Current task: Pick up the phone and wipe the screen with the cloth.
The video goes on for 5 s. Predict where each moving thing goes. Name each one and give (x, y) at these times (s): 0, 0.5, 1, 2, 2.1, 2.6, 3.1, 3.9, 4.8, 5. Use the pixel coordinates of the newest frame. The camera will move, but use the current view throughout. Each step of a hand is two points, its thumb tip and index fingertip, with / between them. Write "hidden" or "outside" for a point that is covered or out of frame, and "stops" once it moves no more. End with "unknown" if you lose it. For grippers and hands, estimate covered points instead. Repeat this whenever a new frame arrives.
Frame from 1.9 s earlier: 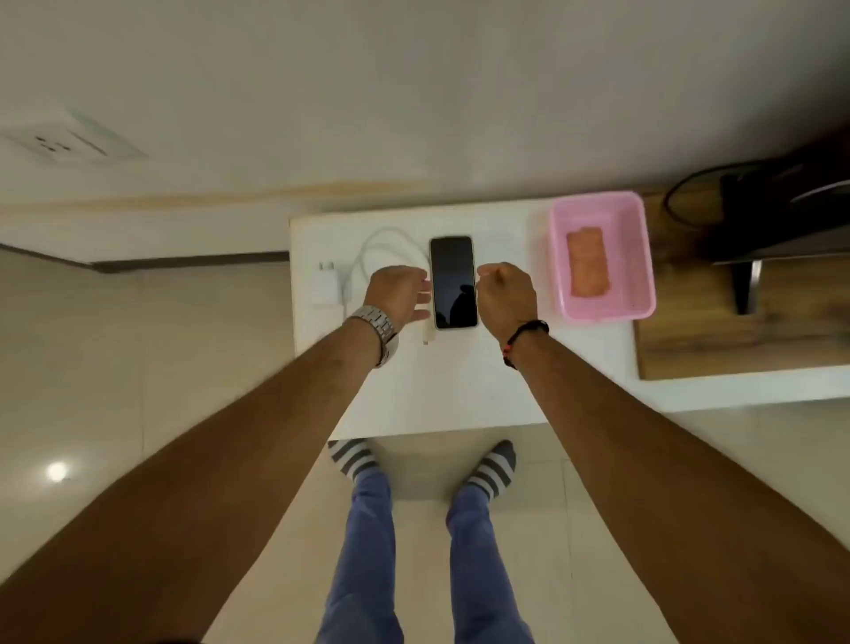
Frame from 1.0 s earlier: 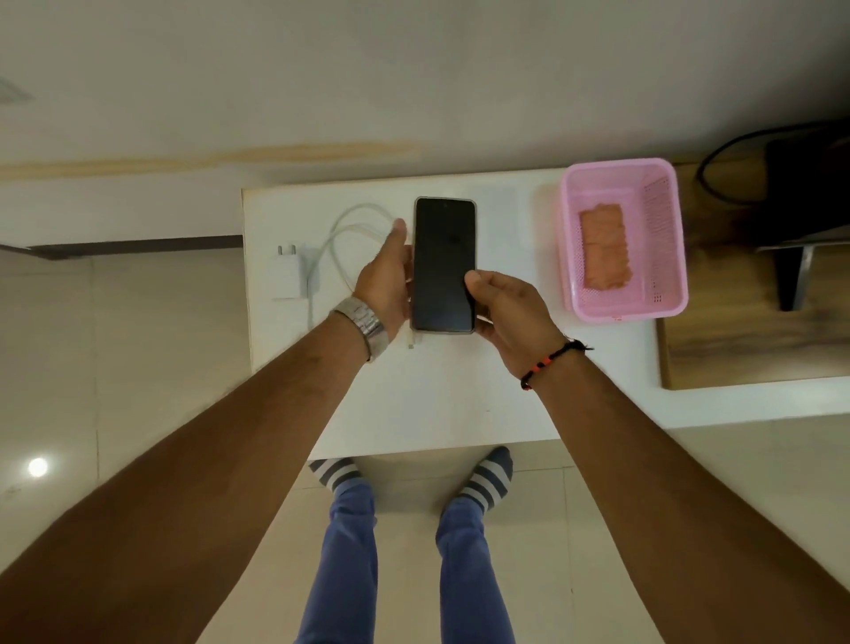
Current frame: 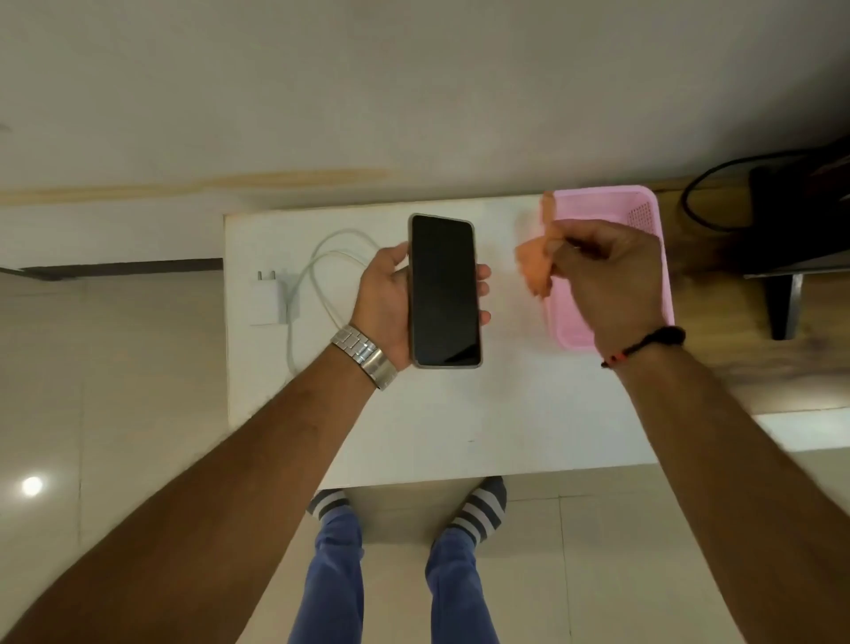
black smartphone: (445, 291) (452, 279) (445, 276) (437, 261) (438, 266) (432, 270) (432, 264) (419, 254) (396, 226) (416, 237)
orange cloth: (537, 256) (442, 255) (420, 251) (398, 176) (380, 233) (393, 188) (415, 152) (427, 157) (417, 287) (372, 309)
left hand: (413, 248)/(467, 259) (419, 232)/(472, 242) (413, 223)/(472, 236) (414, 207)/(455, 220) (404, 213)/(458, 222) (407, 204)/(470, 213) (395, 201)/(464, 207) (374, 190)/(447, 200) (336, 173)/(420, 182) (357, 180)/(431, 194)
right hand: (553, 237)/(541, 246) (453, 315)/(429, 293) (421, 299)/(405, 277) (427, 209)/(409, 204) (416, 271)/(391, 255) (438, 217)/(410, 211) (449, 175)/(430, 179) (462, 189)/(444, 183) (442, 310)/(451, 293) (401, 323)/(376, 265)

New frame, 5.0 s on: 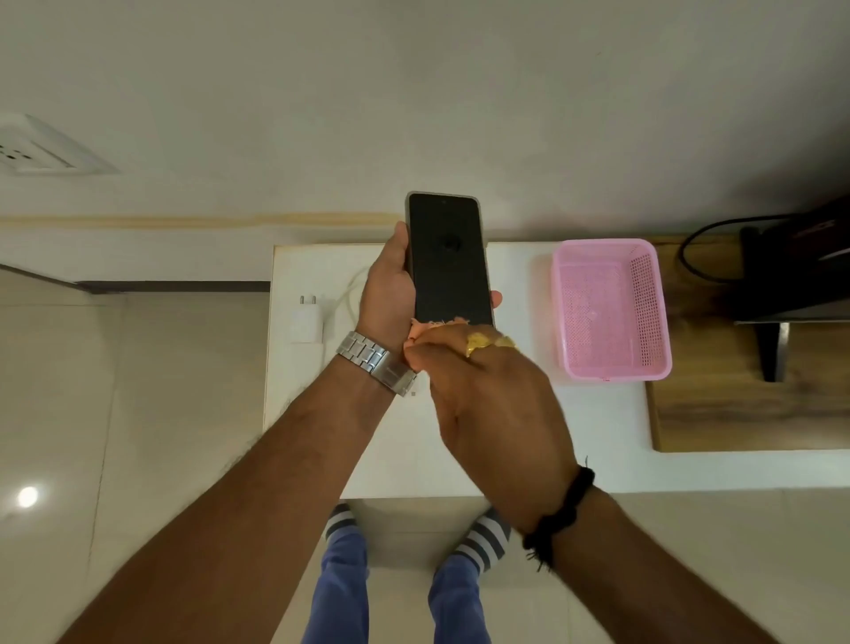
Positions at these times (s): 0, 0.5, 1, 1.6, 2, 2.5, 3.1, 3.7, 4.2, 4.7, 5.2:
black smartphone: (449, 275) (463, 291) (448, 290) (468, 313) (451, 310) (449, 314) (452, 319) (445, 300) (453, 297) (461, 307) (452, 278)
orange cloth: (426, 331) (450, 247) (416, 303) (455, 200) (460, 197) (478, 222) (443, 266) (448, 285) (445, 317) (466, 265) (430, 338)
left hand: (404, 226)/(462, 240) (433, 240)/(485, 249) (421, 245)/(475, 259) (442, 261)/(492, 270) (419, 258)/(475, 270) (422, 260)/(477, 274) (423, 265)/(486, 279) (418, 248)/(477, 262) (416, 243)/(470, 265) (425, 252)/(471, 270) (408, 234)/(458, 257)
right hand: (441, 344)/(427, 297) (468, 260)/(451, 262) (419, 339)/(418, 326) (475, 206)/(454, 216) (484, 214)/(464, 224) (495, 226)/(475, 237) (463, 289)/(451, 283) (469, 314)/(452, 304) (468, 368)/(452, 336) (481, 281)/(471, 274) (443, 351)/(445, 344)

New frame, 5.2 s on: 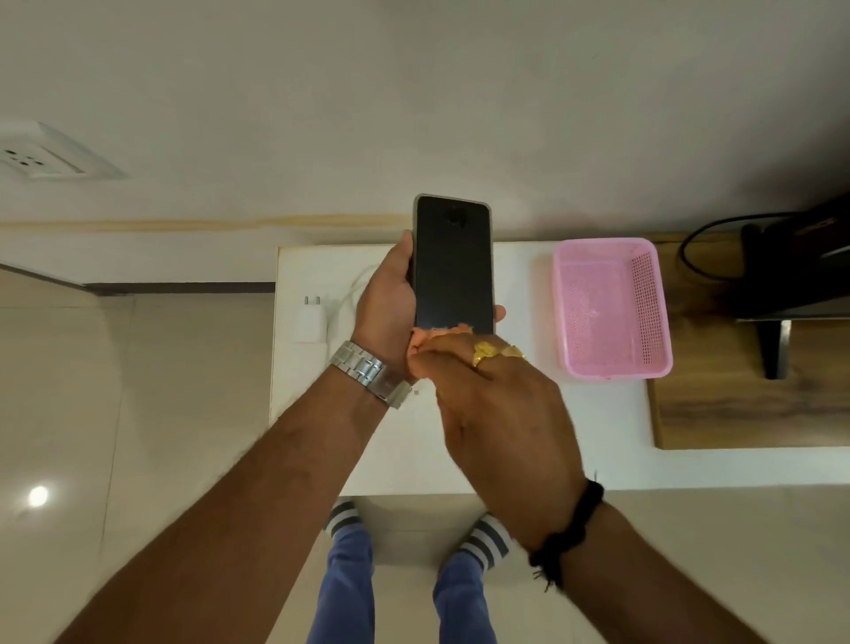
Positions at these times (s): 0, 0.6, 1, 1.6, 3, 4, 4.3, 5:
black smartphone: (453, 279) (449, 279) (456, 292) (459, 325) (472, 333) (449, 313) (441, 305) (446, 298)
orange cloth: (430, 337) (425, 318) (423, 300) (459, 241) (482, 231) (454, 279) (449, 308) (448, 320)
left hand: (409, 236)/(459, 257) (414, 236)/(465, 250) (429, 249)/(472, 262) (430, 277)/(487, 288) (444, 274)/(487, 294) (416, 264)/(474, 279) (407, 258)/(464, 274) (413, 251)/(468, 265)
right hand: (443, 350)/(445, 343) (435, 361)/(432, 342) (434, 340)/(426, 326) (477, 257)/(463, 258) (495, 233)/(483, 247) (474, 309)/(457, 294) (459, 353)/(446, 335) (469, 373)/(450, 344)

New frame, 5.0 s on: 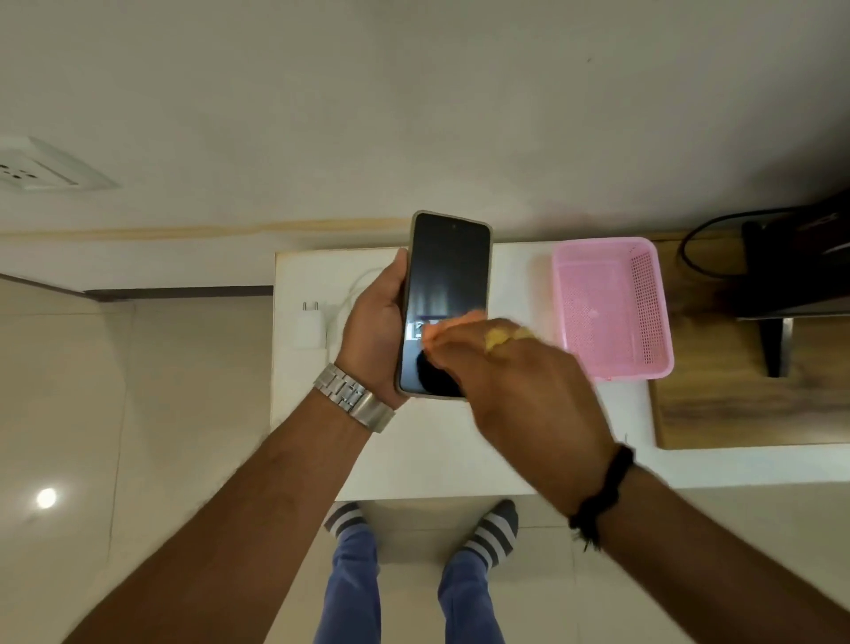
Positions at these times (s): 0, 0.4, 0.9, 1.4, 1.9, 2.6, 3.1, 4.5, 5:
black smartphone: (444, 304) (442, 308) (459, 293) (447, 285) (464, 300) (482, 337) (454, 302) (477, 314) (453, 296)
orange cloth: (446, 328) (458, 315) (434, 299) (455, 343) (484, 251) (476, 222) (428, 311) (508, 239) (468, 352)
left hand: (410, 258)/(466, 270) (407, 259)/(463, 272) (420, 245)/(469, 262) (409, 240)/(461, 255) (426, 252)/(482, 263) (456, 272)/(504, 290) (426, 255)/(477, 271) (442, 262)/(486, 276) (411, 256)/(467, 271)
right hand: (468, 381)/(449, 352) (474, 348)/(460, 327) (443, 348)/(440, 326) (476, 395)/(453, 359) (502, 264)/(490, 259) (499, 235)/(475, 239) (439, 357)/(431, 340) (530, 252)/(511, 249) (497, 375)/(470, 358)

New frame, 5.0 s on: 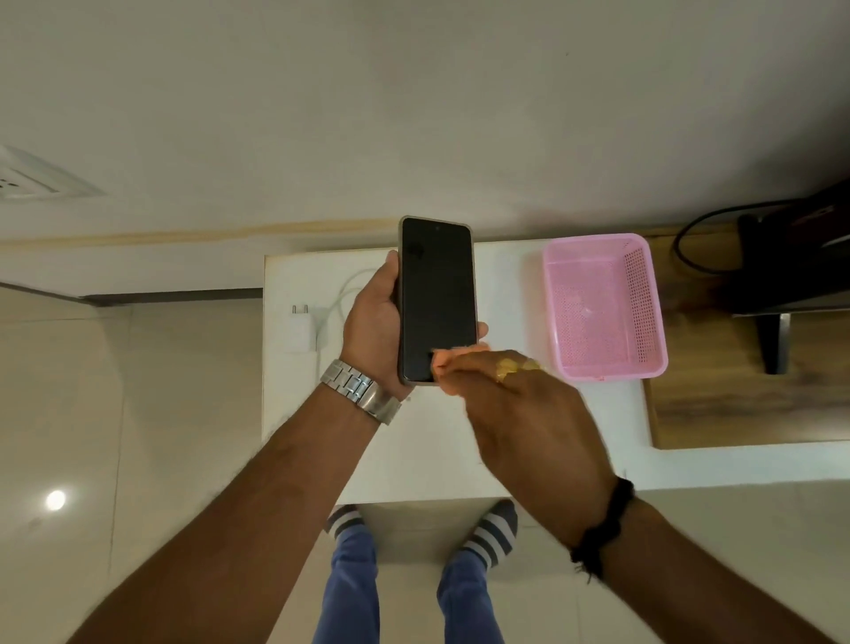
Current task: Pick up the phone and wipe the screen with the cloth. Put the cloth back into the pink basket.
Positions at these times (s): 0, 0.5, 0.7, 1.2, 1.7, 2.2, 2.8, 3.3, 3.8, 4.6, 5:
black smartphone: (438, 300) (447, 302) (464, 329) (466, 340) (465, 330) (447, 309) (445, 306) (468, 323) (450, 314) (457, 325) (465, 334)
orange cloth: (450, 359) (424, 294) (446, 270) (475, 238) (447, 273) (422, 349) (419, 360) (479, 251) (468, 292) (483, 364) (507, 380)
left hand: (395, 261)/(451, 275) (410, 260)/(463, 271) (430, 282)/(477, 292) (430, 292)/(486, 302) (431, 283)/(477, 294) (410, 267)/(452, 282) (412, 269)/(449, 288) (430, 278)/(481, 287) (409, 273)/(460, 282) (448, 292)/(457, 306) (463, 315)/(458, 320)
right hand: (479, 382)/(453, 364) (442, 322)/(432, 320) (469, 285)/(451, 287) (498, 248)/(483, 255) (470, 289)/(449, 293) (437, 384)/(424, 373) (417, 399)/(412, 365) (500, 262)/(482, 264) (480, 309)/(469, 306) (493, 377)/(487, 369) (513, 365)/(507, 357)

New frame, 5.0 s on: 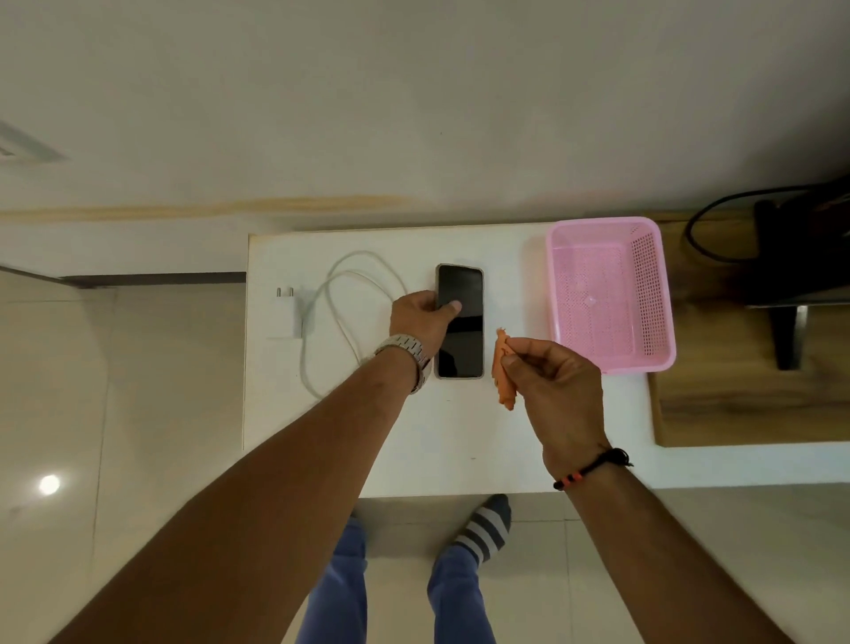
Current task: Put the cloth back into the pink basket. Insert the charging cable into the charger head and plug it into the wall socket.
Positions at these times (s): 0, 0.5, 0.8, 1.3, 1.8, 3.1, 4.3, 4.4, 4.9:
orange cloth: (503, 370) (492, 347) (486, 320) (506, 344) (523, 338) (440, 328) stops
white charger head: (284, 315) (284, 315) (284, 315) (284, 315) (284, 315) (277, 319) (235, 280) (240, 271) (236, 250)
white charging cable: (328, 292) (328, 292) (328, 292) (328, 292) (328, 292) (356, 315) (265, 397) (254, 405) (243, 391)
left hand: (458, 301)/(452, 307) (474, 304)/(474, 326) (481, 318)/(470, 320) (492, 302)/(493, 305) (512, 297)/(527, 306) (284, 303)/(275, 315) (216, 253)/(241, 270) (222, 244)/(249, 263) (218, 222)/(237, 242)
right hand: (510, 355)/(504, 346) (505, 348)/(495, 329) (489, 323)/(486, 317) (520, 383)/(512, 366) (515, 359)/(509, 348) (293, 325)/(275, 322) (284, 304)/(277, 299) (262, 300)/(260, 291) (256, 276)/(259, 273)

